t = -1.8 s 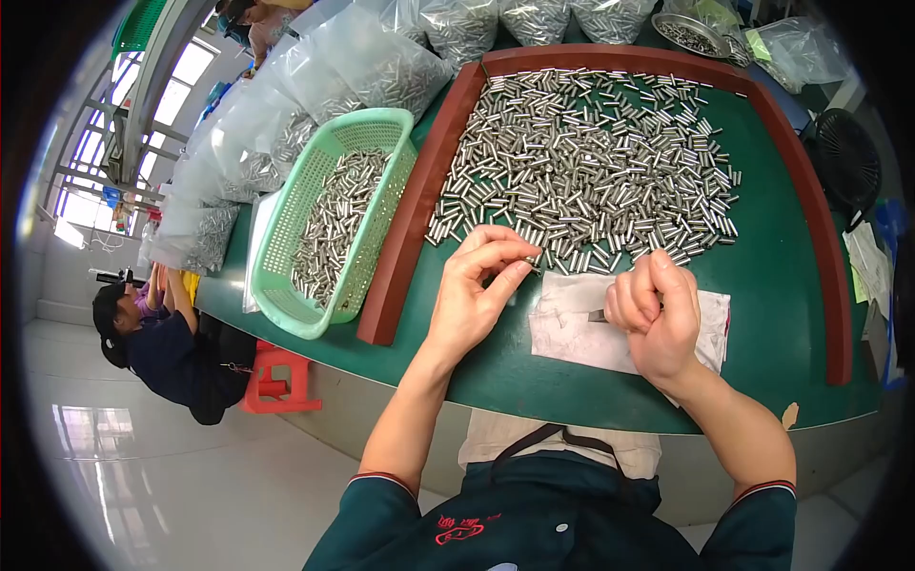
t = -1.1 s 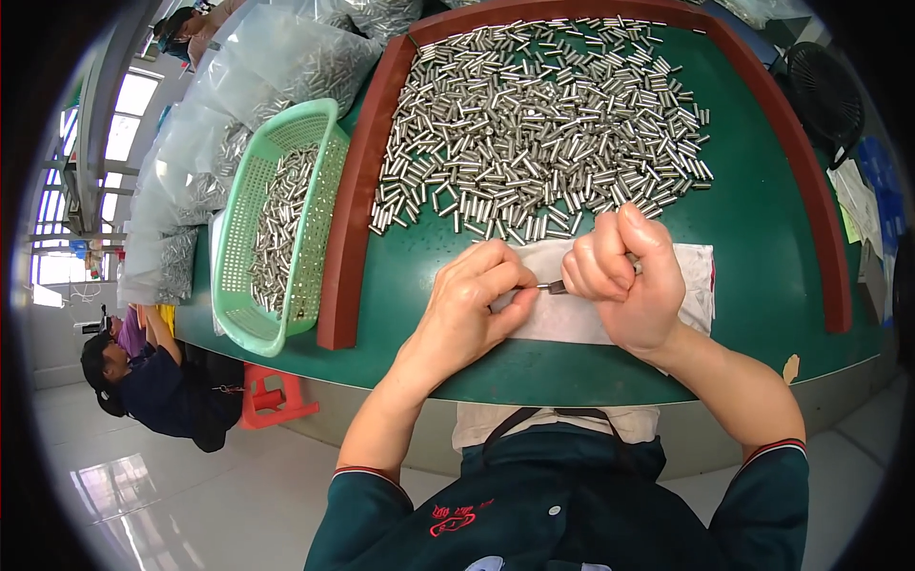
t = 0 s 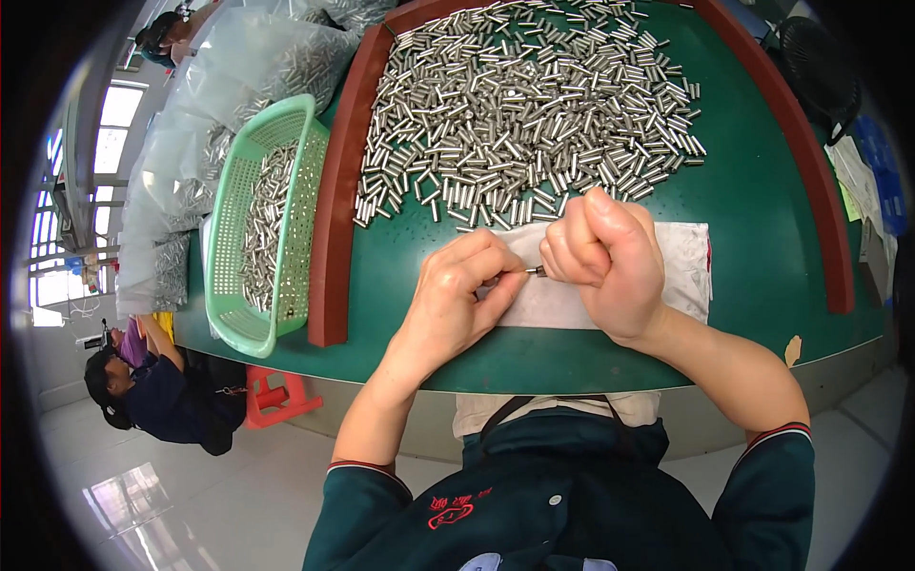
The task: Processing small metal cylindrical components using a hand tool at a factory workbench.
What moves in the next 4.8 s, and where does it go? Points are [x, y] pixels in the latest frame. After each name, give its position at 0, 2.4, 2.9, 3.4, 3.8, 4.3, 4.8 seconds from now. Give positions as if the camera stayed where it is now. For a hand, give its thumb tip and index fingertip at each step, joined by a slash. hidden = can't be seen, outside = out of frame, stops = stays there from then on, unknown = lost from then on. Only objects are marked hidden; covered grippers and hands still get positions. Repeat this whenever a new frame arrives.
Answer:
flat metal scraper tool: [542, 270] [547, 267] [549, 267] [551, 268] [535, 276] [528, 282] [529, 282]
small steel cylindrical pin: [529, 270] [452, 226] [461, 224] [470, 225] [520, 262] [524, 269] [525, 273]
left hand: [514, 280]/[512, 275] [433, 227]/[433, 227] [445, 226]/[459, 218] [454, 227]/[467, 224] [503, 257]/[504, 257] [511, 261]/[510, 268] [513, 266]/[512, 274]
right hand: [589, 188]/[603, 267] [607, 183]/[617, 256] unknown

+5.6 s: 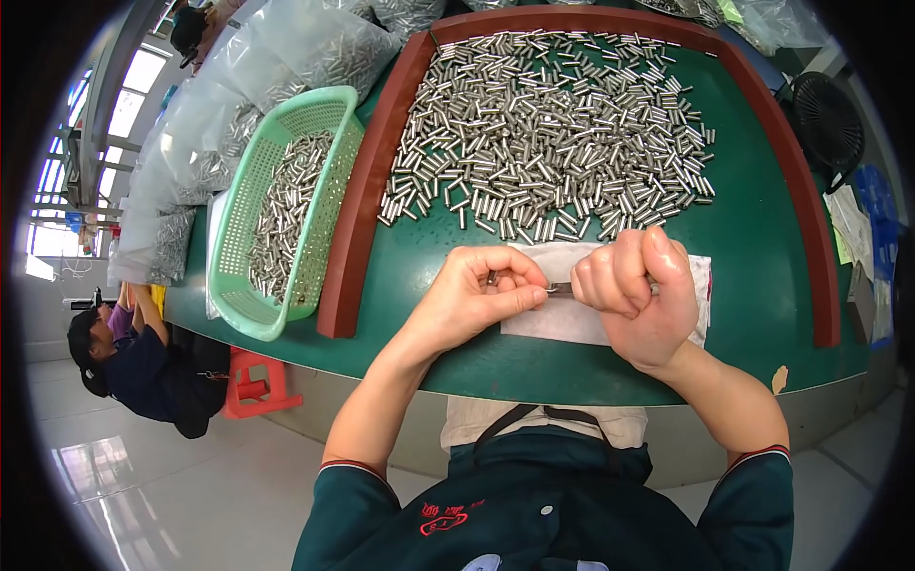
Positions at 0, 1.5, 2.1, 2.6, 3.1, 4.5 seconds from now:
flat metal scraper tool: hidden [565, 292] [567, 289] [569, 287] [569, 293] [593, 265]
small steel cylindrical pin: [549, 290] [548, 290] [549, 291] [549, 291] [548, 294] [515, 258]
small bunch of steel pins: [490, 277] [490, 276] [490, 278] [490, 280] [493, 279] [481, 256]
left hand: [539, 295]/[536, 290] [539, 287]/[534, 285] [538, 293]/[537, 290] [539, 293]/[535, 291] [537, 301]/[533, 291] [505, 258]/[515, 254]

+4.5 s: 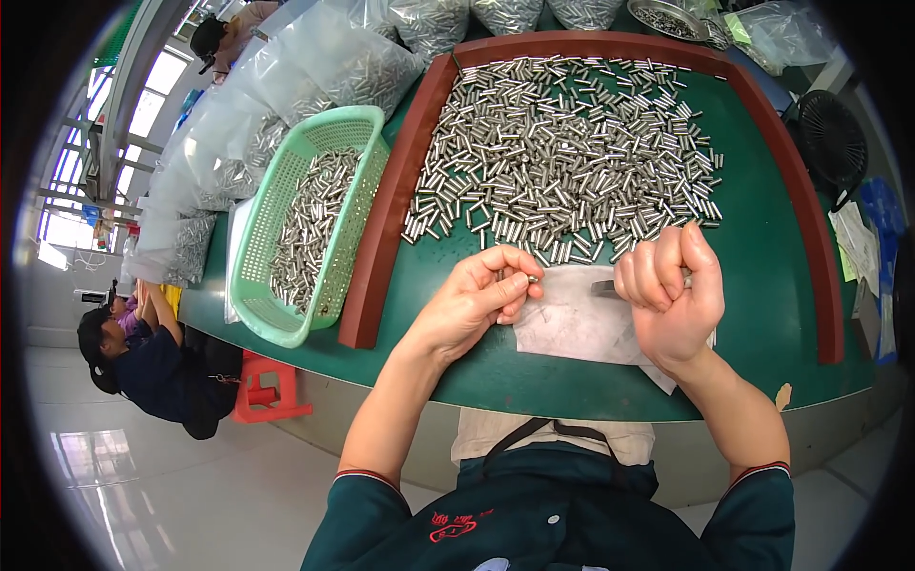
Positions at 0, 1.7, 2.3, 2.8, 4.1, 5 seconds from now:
flat metal scraper tool: [605, 287] [586, 307] [583, 305] [580, 303] [582, 310] hidden
small steel cylindrical pin: [532, 278] [564, 309] [564, 309] [545, 280] [471, 246] [468, 244]
small bunch of steel pins: [500, 276] hidden hidden [497, 288] hidden [458, 268]
left hand: [523, 278]/[532, 275] [550, 315]/[546, 308] [552, 316]/[547, 311] [538, 284]/[531, 282] [461, 241]/[466, 245] [456, 235]/[473, 238]
right hand: [687, 225]/[676, 291] [645, 239]/[642, 309] unknown

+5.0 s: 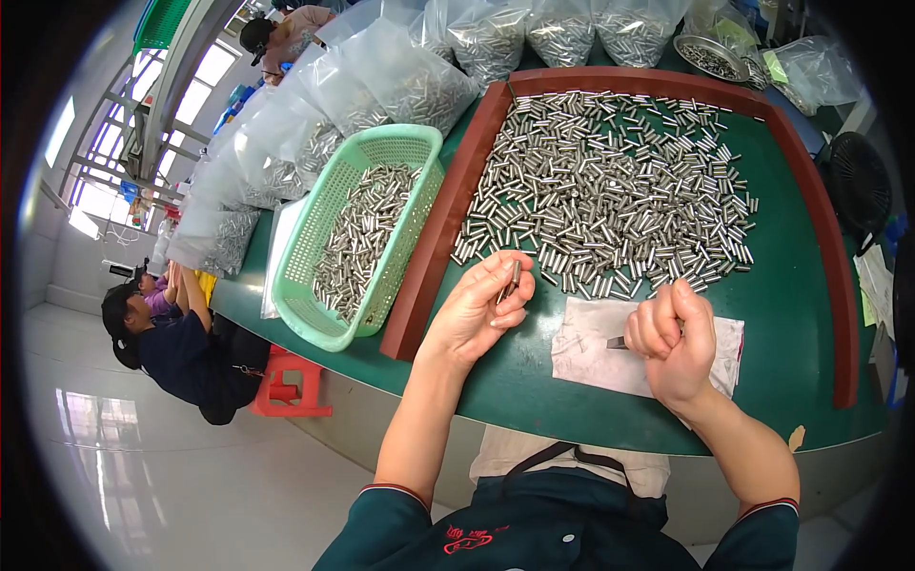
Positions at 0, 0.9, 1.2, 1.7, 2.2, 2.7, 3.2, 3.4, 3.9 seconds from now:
small steel cylindrical pin: hidden [548, 280] [535, 277] [530, 276] [543, 283] [590, 339] stops
left hand: [506, 262]/[521, 266] [541, 284]/[538, 286] [522, 275]/[530, 273] [520, 267]/[533, 271] [533, 278]/[547, 282] [586, 348]/[582, 338] stops

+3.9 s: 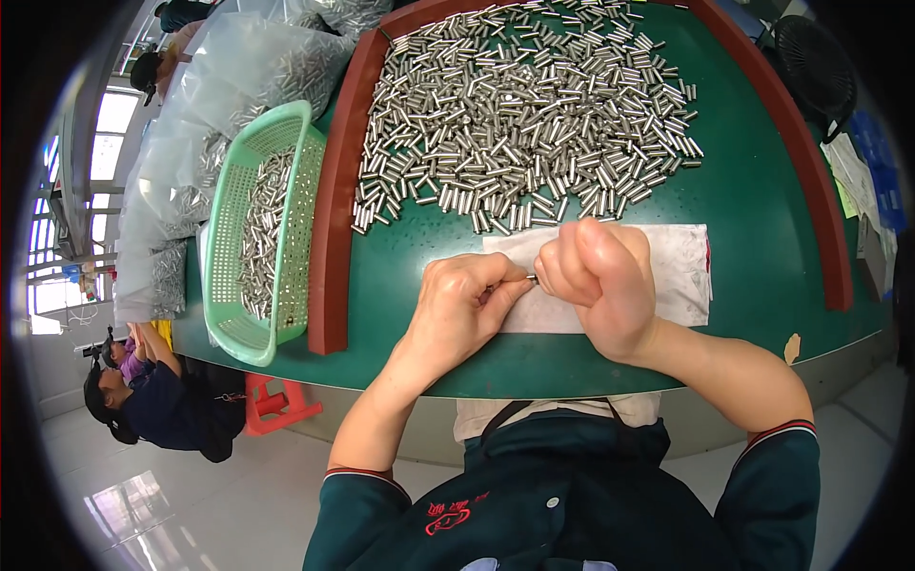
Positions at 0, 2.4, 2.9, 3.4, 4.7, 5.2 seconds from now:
small steel cylindrical pin: [529, 277] [446, 229] [432, 228] hidden hidden hidden
small steel cylindrical pin: hidden hidden hidden [481, 221] [461, 234] [525, 282]
left hand: [518, 284]/[508, 281] [430, 224]/[444, 225] [417, 213]/[444, 229] [469, 234]/[461, 222] [446, 230]/[467, 227] [516, 289]/[515, 278]
right hand: [580, 217]/[599, 287] [596, 197]/[611, 269] stops

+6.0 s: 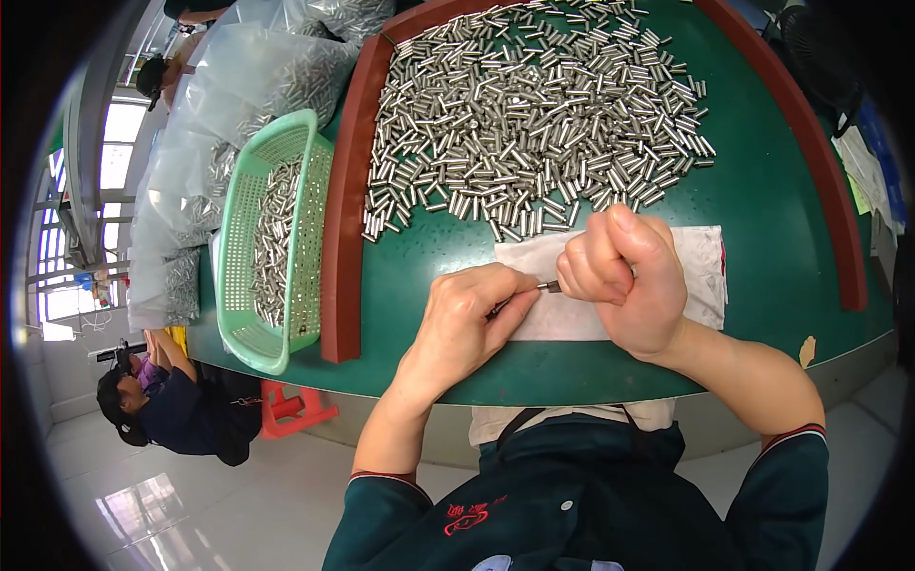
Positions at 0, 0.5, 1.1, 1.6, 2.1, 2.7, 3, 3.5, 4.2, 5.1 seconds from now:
small steel cylindrical pin: [540, 285] [540, 285] [543, 285] [542, 286] [538, 281] [471, 241] [468, 238] hidden hidden hidden
small steel cylindrical pin: hidden hidden hidden hidden hidden hidden hidden [450, 207] [527, 271] hidden
small bunch of steel pins: [496, 308] [495, 306] [495, 307] [495, 306] [493, 296] [461, 286] [445, 280] hidden hidden hidden
left hand: [526, 297]/[522, 290] [525, 298]/[522, 290] [526, 297]/[523, 288] [524, 298]/[523, 292] [526, 288]/[521, 281] [455, 242]/[470, 240] [455, 234]/[478, 226] [431, 218]/[439, 227] [513, 279]/[510, 273] unknown
right hand: [614, 197]/[627, 282] [613, 194]/[627, 278] [616, 192]/[629, 279] [597, 221]/[613, 297] [616, 203]/[628, 278] [610, 212]/[623, 283] [612, 208]/[623, 281] stops

